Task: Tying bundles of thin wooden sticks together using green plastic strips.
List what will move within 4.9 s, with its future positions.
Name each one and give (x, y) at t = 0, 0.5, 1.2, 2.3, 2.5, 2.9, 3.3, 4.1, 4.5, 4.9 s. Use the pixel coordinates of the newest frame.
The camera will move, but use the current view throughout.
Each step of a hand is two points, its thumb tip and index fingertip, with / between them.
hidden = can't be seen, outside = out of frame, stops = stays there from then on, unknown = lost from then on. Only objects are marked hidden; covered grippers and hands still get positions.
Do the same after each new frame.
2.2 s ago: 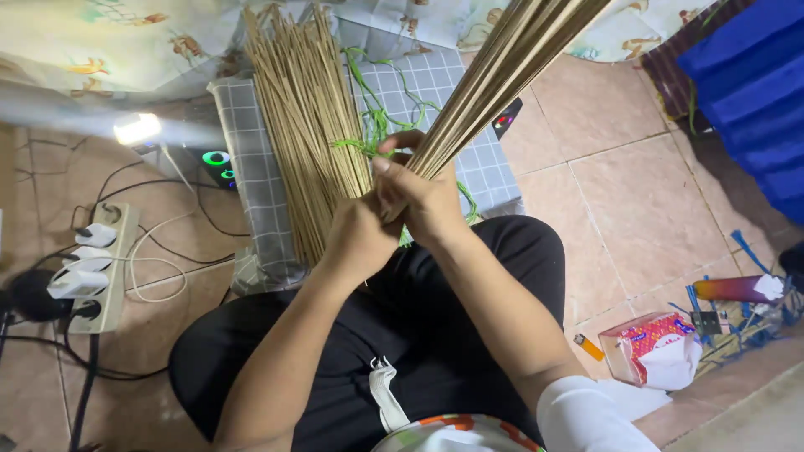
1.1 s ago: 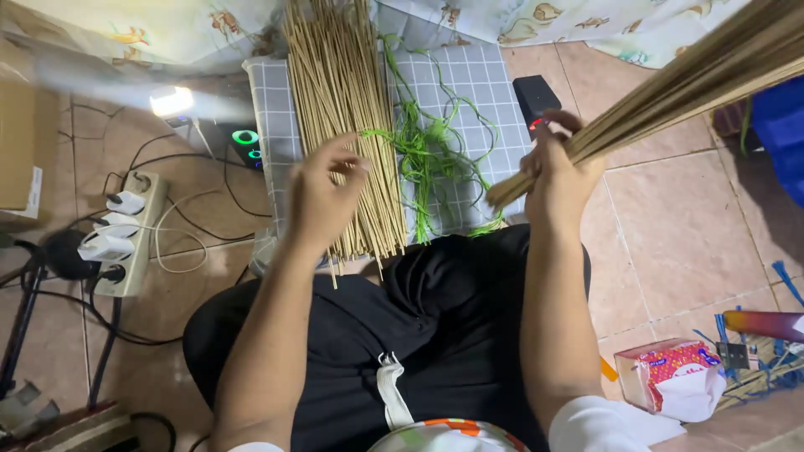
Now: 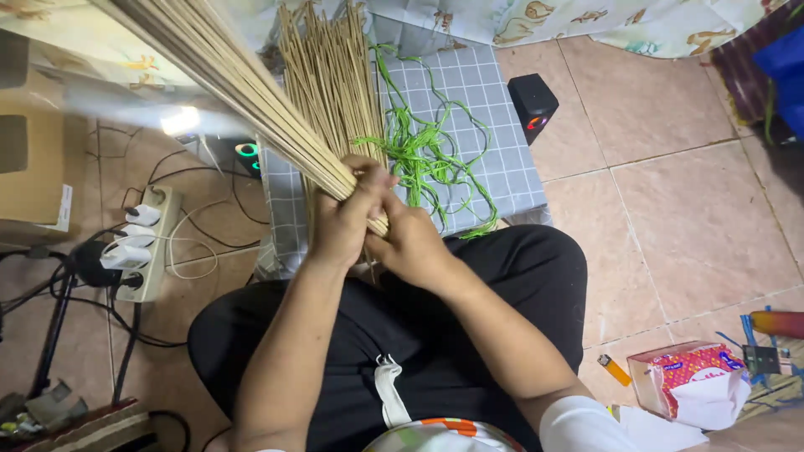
bundle of thin wooden sticks: (258, 110) (315, 109) (324, 119) (270, 120) (273, 126) (225, 128) (245, 123) (174, 207) (226, 265) (244, 266)
green plastic strip: hidden (467, 160) (411, 179) (348, 166) (359, 177) hidden hidden (431, 167) (419, 166) (374, 201)
left hand: (381, 170)/(382, 176) (374, 170)/(385, 160) (380, 158)/(395, 168) (340, 153)/(343, 154) (347, 164)/(352, 170) (318, 154)/(344, 174) (356, 163)/(372, 193) (340, 204)/(336, 208) (382, 253)/(376, 228) (397, 244)/(382, 191)
right hand: (367, 240)/(376, 208) (484, 165)/(485, 149) (446, 193)/(448, 187) (396, 179)/(406, 126) (380, 192)/(369, 166) (370, 230)/(366, 205) (370, 241)/(381, 238) (440, 183)/(425, 151) (424, 179)/(423, 164) (399, 221)/(398, 201)

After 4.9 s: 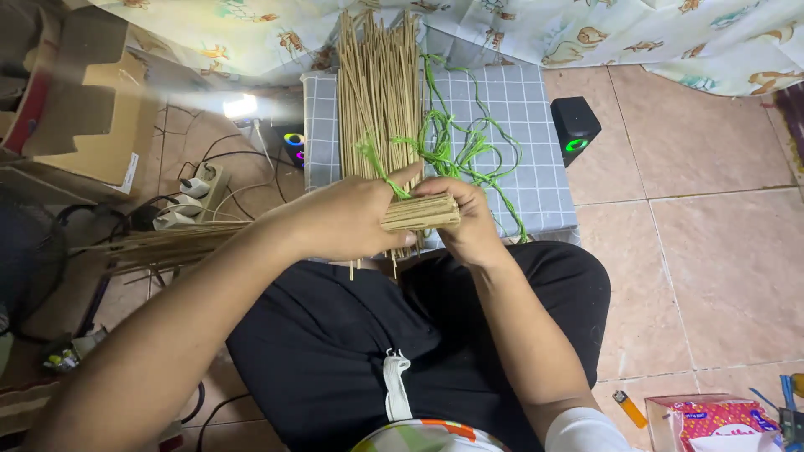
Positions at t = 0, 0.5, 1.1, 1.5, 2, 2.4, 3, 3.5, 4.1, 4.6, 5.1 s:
bundle of thin wooden sticks: (270, 232) (282, 227) (199, 178) (216, 190) (192, 180) (211, 223) (210, 236) (197, 201) (204, 227) (220, 229) (242, 228)
green plastic strip: (397, 191) (407, 172) (394, 186) (440, 208) (398, 166) (423, 209) (424, 217) (399, 208) (404, 208) (435, 229) (462, 258)
left hand: (412, 230)/(405, 182) (408, 224)/(388, 224) (357, 156)/(358, 168) (398, 192)/(393, 218) (353, 159)/(346, 180) (386, 188)/(385, 197) (384, 201)/(383, 211) (369, 186)/(368, 200) (373, 193)/(373, 216) (409, 217)/(394, 236) (424, 235)/(420, 252)
right hand: (418, 214)/(420, 195) (410, 216)/(409, 215) (434, 238)/(430, 230) (437, 162)/(439, 170) (427, 234)/(428, 243) (421, 216)/(414, 212) (421, 127)/(412, 130) (442, 268)/(441, 271) (417, 284)/(418, 291) (405, 265)/(403, 276) (457, 207)/(460, 218)

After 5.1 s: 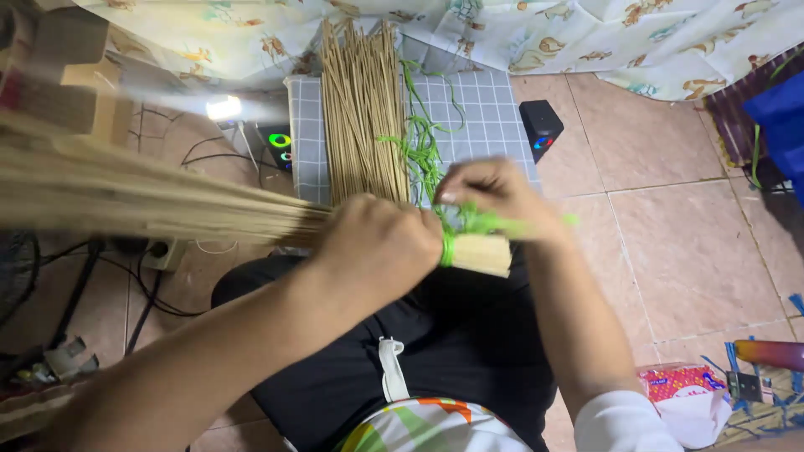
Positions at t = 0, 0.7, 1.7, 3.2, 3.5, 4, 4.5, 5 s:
bundle of thin wooden sticks: (239, 216) (233, 237) (298, 270) (375, 254) (373, 257) (369, 256) (371, 257) (365, 256)
green plastic strip: (448, 241) (429, 255) (415, 230) (405, 144) (399, 153) (412, 163) (408, 167) (407, 169)
left hand: (413, 221)/(410, 237) (393, 235)/(391, 253) (423, 247)/(386, 282) (398, 137)/(398, 144) (403, 148)/(402, 150) (399, 149)/(408, 125) (392, 139)/(394, 164) (396, 148)/(401, 163)
right hand: (442, 195)/(445, 205) (433, 181)/(439, 178) (428, 222)/(418, 217) (422, 158)/(416, 150) (405, 158)/(403, 144) (410, 156)/(400, 151) (406, 169)/(397, 162) (399, 177)/(396, 173)

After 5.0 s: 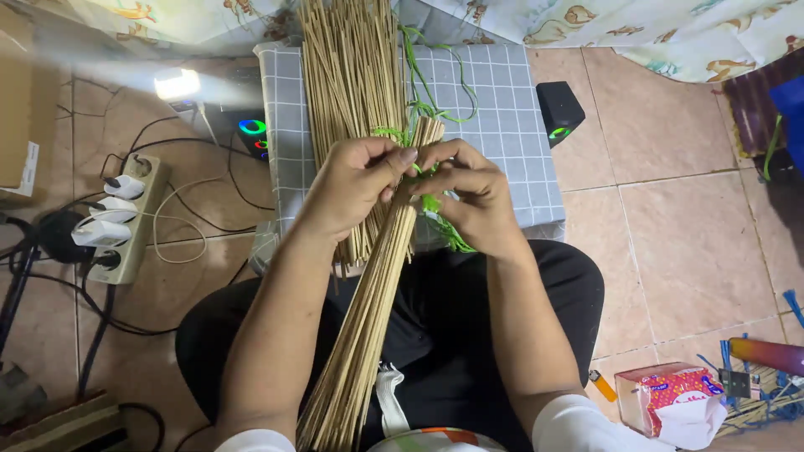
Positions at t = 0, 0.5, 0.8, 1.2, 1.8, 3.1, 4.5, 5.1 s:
bundle of thin wooden sticks: (374, 289) (375, 289) (374, 290) (379, 291) (383, 293) (391, 289) (383, 287) (395, 288)
green plastic strip: (423, 182) (427, 182) (421, 186) (437, 187) (437, 183) (440, 173) (433, 173) (439, 176)
left hand: (410, 155)/(414, 171) (411, 161)/(419, 173) (413, 166)/(419, 179) (417, 173)/(426, 183) (416, 190)/(430, 185) (427, 175)/(434, 171) (419, 180)/(424, 166) (422, 170)/(430, 165)
right hand: (416, 195)/(412, 190) (424, 198)/(425, 191) (408, 198)/(402, 199) (423, 189)/(427, 184) (432, 173)/(427, 166) (453, 153)/(437, 159) (421, 191)/(400, 202) (452, 155)/(446, 160)

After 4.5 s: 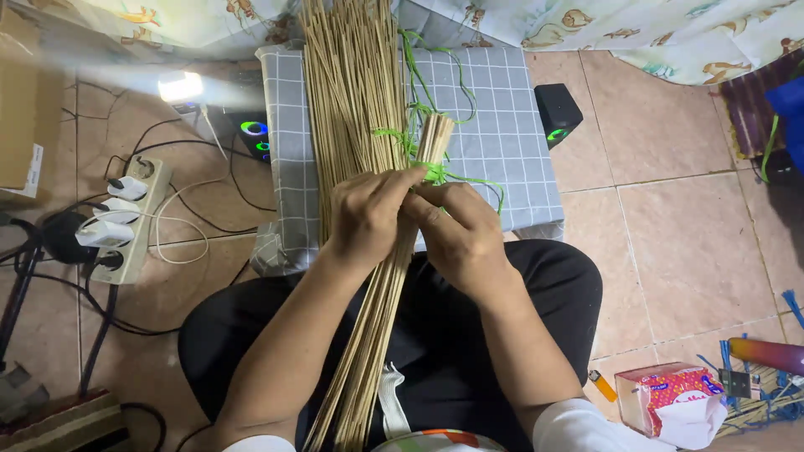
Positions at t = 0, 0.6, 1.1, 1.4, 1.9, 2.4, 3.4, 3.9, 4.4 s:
bundle of thin wooden sticks: (383, 286) (396, 288) (395, 288) (390, 289) (377, 290) (377, 290) (391, 293) (567, 143) (546, 108)
green plastic strip: (432, 173) (438, 176) (433, 176) (436, 169) (418, 178) (431, 190) (459, 160) hidden hidden
left hand: (419, 180)/(423, 167) (421, 171)/(430, 165) (417, 172)/(432, 161) (422, 169)/(432, 159) (400, 183)/(415, 193) (414, 185)/(426, 191) (386, 168)/(396, 147) (316, 134)/(321, 118) (358, 154)/(354, 143)
right hand: (421, 191)/(400, 202) (451, 155)/(446, 161) (436, 163)/(433, 161) (434, 176)/(439, 173) (431, 176)/(424, 164) (426, 186)/(423, 179) (438, 173)/(436, 176) (615, 255)/(634, 264) (555, 188)/(568, 135)

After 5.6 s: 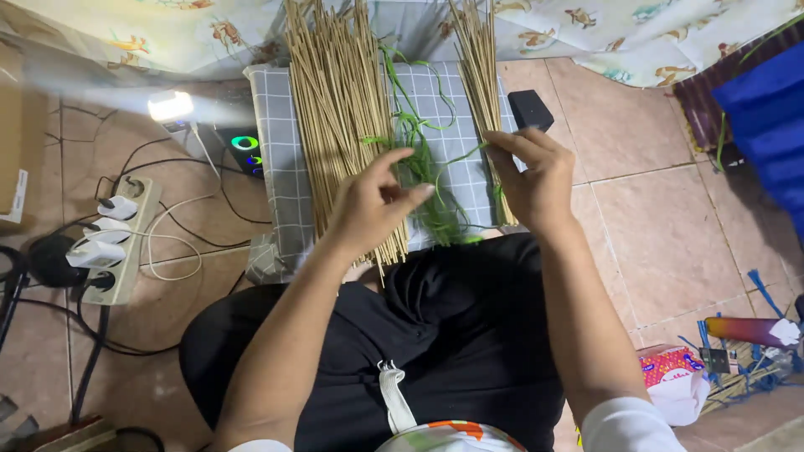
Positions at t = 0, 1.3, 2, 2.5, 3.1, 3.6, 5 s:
green plastic strip: (455, 159) (355, 131) hidden hidden (337, 141) (334, 141) (329, 136)
bundle of thin wooden sticks: hidden hidden hidden hidden (327, 135) (322, 131) (306, 137)
left hand: (432, 189)/(414, 154) (343, 154)/(349, 116) (318, 168)/(299, 174) (344, 174)/(317, 170) (342, 182)/(312, 145) (342, 182)/(312, 134) (329, 155)/(318, 153)
right hand: (490, 147)/(483, 138) (487, 158)/(499, 86) (398, 182)/(390, 146) (357, 203)/(363, 158) (353, 203)/(352, 171) stops

